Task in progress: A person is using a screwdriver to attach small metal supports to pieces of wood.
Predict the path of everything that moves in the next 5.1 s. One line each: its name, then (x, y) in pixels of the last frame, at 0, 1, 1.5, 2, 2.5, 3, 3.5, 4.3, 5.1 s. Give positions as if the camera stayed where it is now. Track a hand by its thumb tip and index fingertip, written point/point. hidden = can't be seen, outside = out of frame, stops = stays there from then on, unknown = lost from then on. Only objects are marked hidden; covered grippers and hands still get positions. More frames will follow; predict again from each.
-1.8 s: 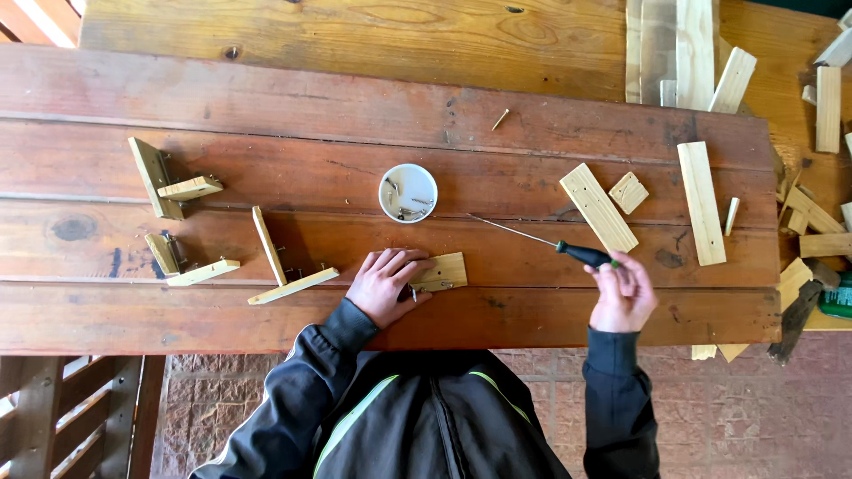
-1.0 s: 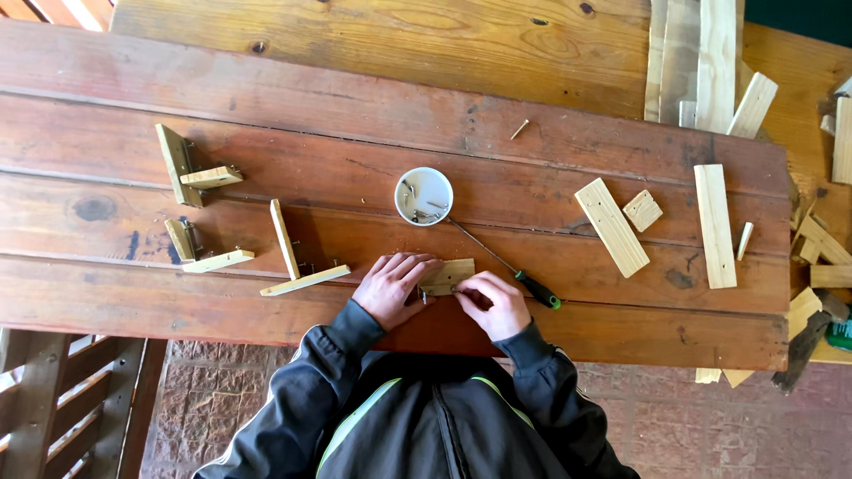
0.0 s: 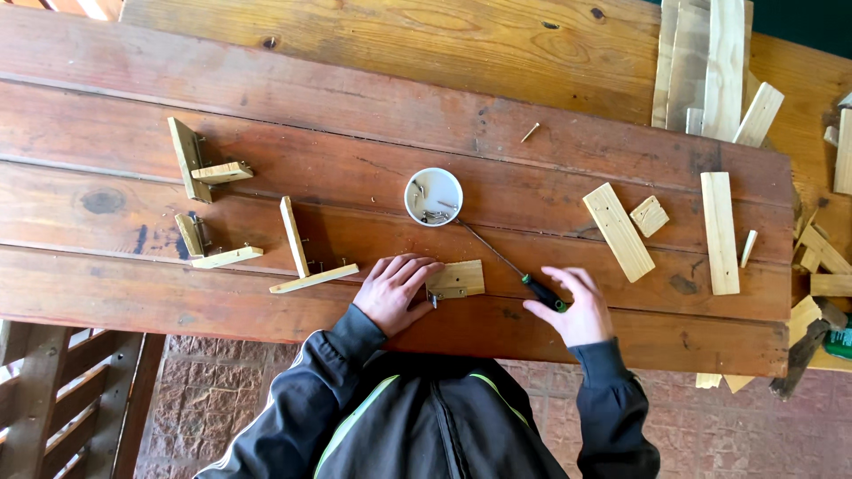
green and black screwdriver: (523, 277) (518, 293) (506, 294) (480, 312) (485, 298) (488, 300) (489, 305) (498, 304) (498, 303)
right hand: (528, 303)/(545, 270) (529, 287)/(549, 268) (510, 294)/(534, 273) (457, 315)/(459, 289) (465, 308)/(469, 281) (456, 328)/(479, 286) (479, 313)/(476, 284) (486, 297)/(498, 267) (502, 295)/(489, 275)

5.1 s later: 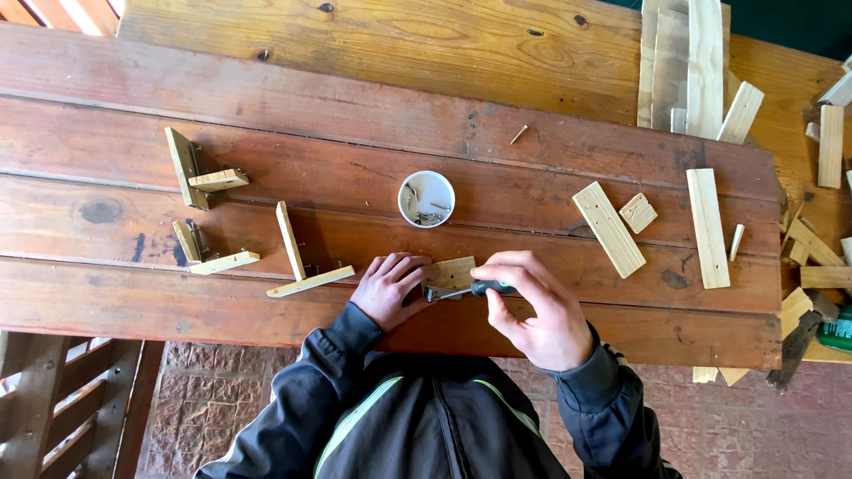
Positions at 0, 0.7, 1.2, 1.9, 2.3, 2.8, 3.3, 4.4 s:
green and black screwdriver: (477, 289) (536, 264) (523, 270) stops
short wooden block: (449, 274) (446, 274) (446, 274) (446, 274) (446, 274) (447, 275) (477, 277) (609, 228)
small metal screw: hidden hidden hidden (447, 263) (427, 197) hidden hidden hidden
left hand: (430, 301)/(428, 277) (431, 299)/(426, 279) (431, 300)/(427, 276) (432, 300)/(426, 276) (434, 298)/(428, 276) (432, 302)/(428, 284) (434, 296)/(433, 283) (436, 284)/(431, 280)
right hand: (488, 289)/(475, 270) (545, 275)/(557, 266) (461, 289)/(461, 275) (446, 258)/(445, 253) (429, 206)/(429, 196) (462, 298)/(451, 257) (485, 299)/(489, 263) (454, 292)/(450, 291)

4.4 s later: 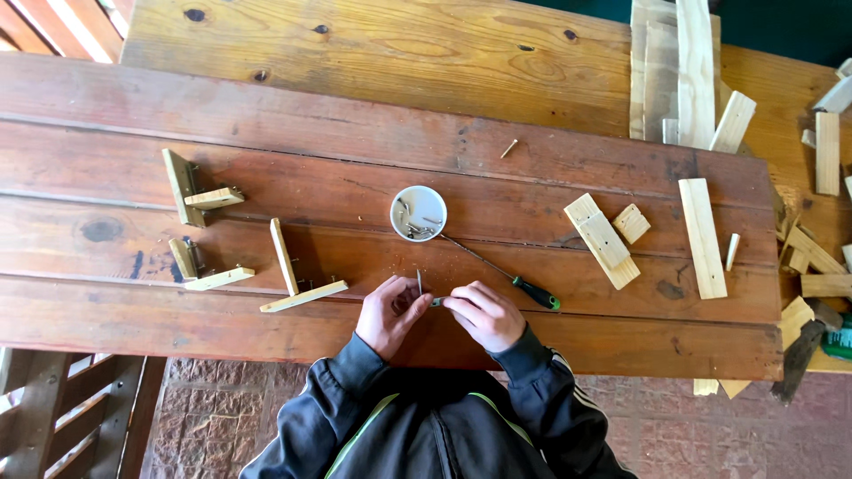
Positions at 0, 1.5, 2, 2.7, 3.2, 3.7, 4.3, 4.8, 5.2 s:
metal angle bracket: (425, 295) (355, 150) stops
wooden slat with holes: (305, 297) (311, 294) (333, 294) (386, 296) (410, 307) (415, 308) (414, 302) (415, 301) (421, 300)
plain wooden slat: (284, 257) (287, 256) (295, 251) (359, 267) (389, 278) (396, 288) (404, 307) stops
metal angle bracket: hidden hidden hidden (376, 280) (401, 289) (404, 293) (411, 292) stops
small metal screw: hidden hidden hidden (305, 281) (305, 281) (305, 281) (305, 281) (350, 273) (380, 269)
left hand: (431, 298)/(426, 294) (280, 301)/(262, 282) (309, 281)/(284, 263) (380, 298)/(357, 296) (405, 308)/(385, 313) (412, 312)/(388, 320) (407, 324)/(391, 322) stops
right hand: (449, 305)/(444, 304) (320, 303)/(316, 277) (331, 294)/(326, 292) (389, 287)/(386, 288) (420, 300)/(413, 295) (415, 322)/(411, 291) (421, 290)/(408, 278) (354, 262)/(356, 259) (405, 275)/(408, 271)

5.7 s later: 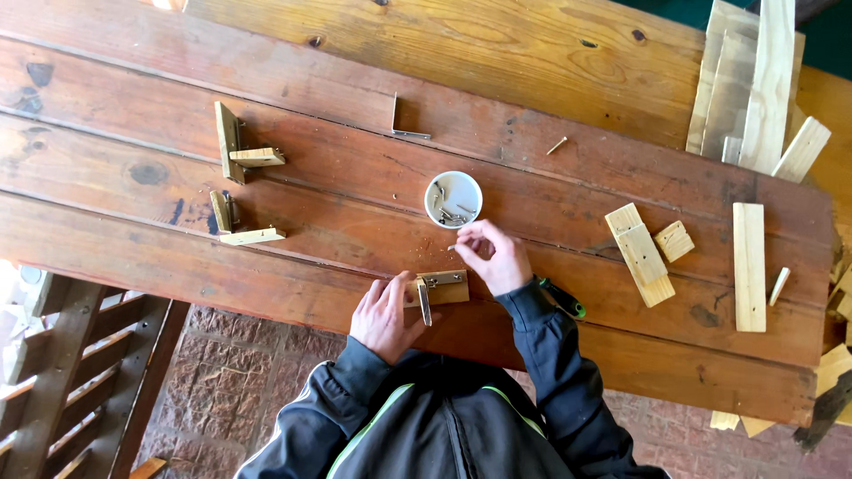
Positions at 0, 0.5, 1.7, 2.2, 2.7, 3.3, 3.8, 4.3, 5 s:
green and black screwdriver: (543, 282) (543, 282) (556, 302) (536, 298) (523, 300) (503, 289) (497, 292) (508, 282) (516, 282)
left hand: (432, 317)/(414, 276) (422, 318)/(427, 274) (414, 315)/(420, 274) (414, 314)/(421, 273) (418, 313)/(421, 273) stops
right hand: (456, 245)/(460, 238) (488, 227)/(489, 221) (585, 311)/(608, 306) (558, 316)/(579, 309) (548, 318)/(561, 315) (508, 298)/(522, 270) (506, 309)/(511, 297) (522, 294)/(533, 260) (530, 287)/(530, 264)

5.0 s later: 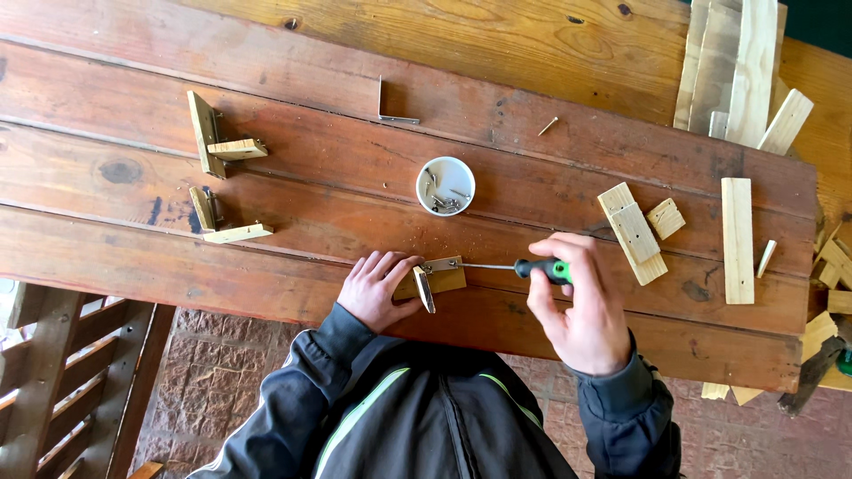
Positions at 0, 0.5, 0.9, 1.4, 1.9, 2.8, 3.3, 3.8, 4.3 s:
green and black screwdriver: (519, 267) (515, 275) (520, 270) (532, 278) (558, 269) (540, 268) stops
plain wooden slat: (423, 289) (423, 288) (424, 289) (422, 287) (421, 288) (424, 287) (420, 289) (412, 285) (390, 268)
small metal screw: (453, 263) (453, 265) (452, 265) (453, 266) (451, 263) (451, 260) (497, 237) (454, 191) hidden
right hand: (534, 271)/(533, 249) (527, 282)/(530, 261) (536, 270)/(541, 251) (540, 284)/(540, 273) (563, 279)/(576, 284) (452, 263)/(449, 259) (497, 242)/(497, 219) (457, 198)/(458, 189) (448, 298)/(449, 240)

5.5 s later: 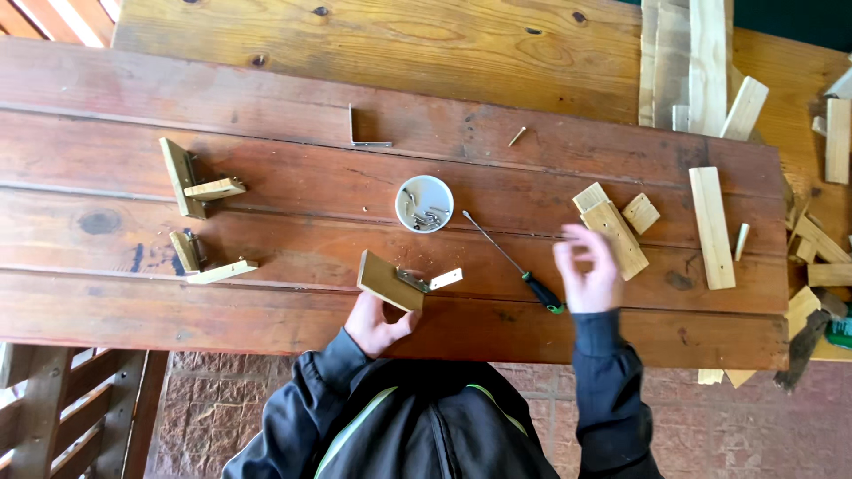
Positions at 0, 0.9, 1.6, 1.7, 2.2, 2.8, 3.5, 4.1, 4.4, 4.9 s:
green and black screwdriver: (524, 274) (524, 274) (524, 274) (524, 274) (524, 274) (576, 269) (506, 274) (477, 276) (477, 278) (483, 280)
plain wooden slat: (390, 282) (449, 259) (451, 284) (450, 280) stops
left hand: (427, 311)/(421, 286) (432, 293)/(432, 264) (433, 304)/(431, 270) (430, 302)/(430, 269) (434, 298)/(432, 264) (439, 296)/(436, 262) stops
right hand: (558, 245)/(567, 225) (459, 268)/(460, 262) (455, 298)/(486, 280) (456, 298)/(486, 269) (523, 289)/(541, 267) (601, 277)/(627, 263) (523, 279)/(535, 251) (473, 283)/(473, 263) (467, 287)/(467, 256) (477, 290)/(479, 259)

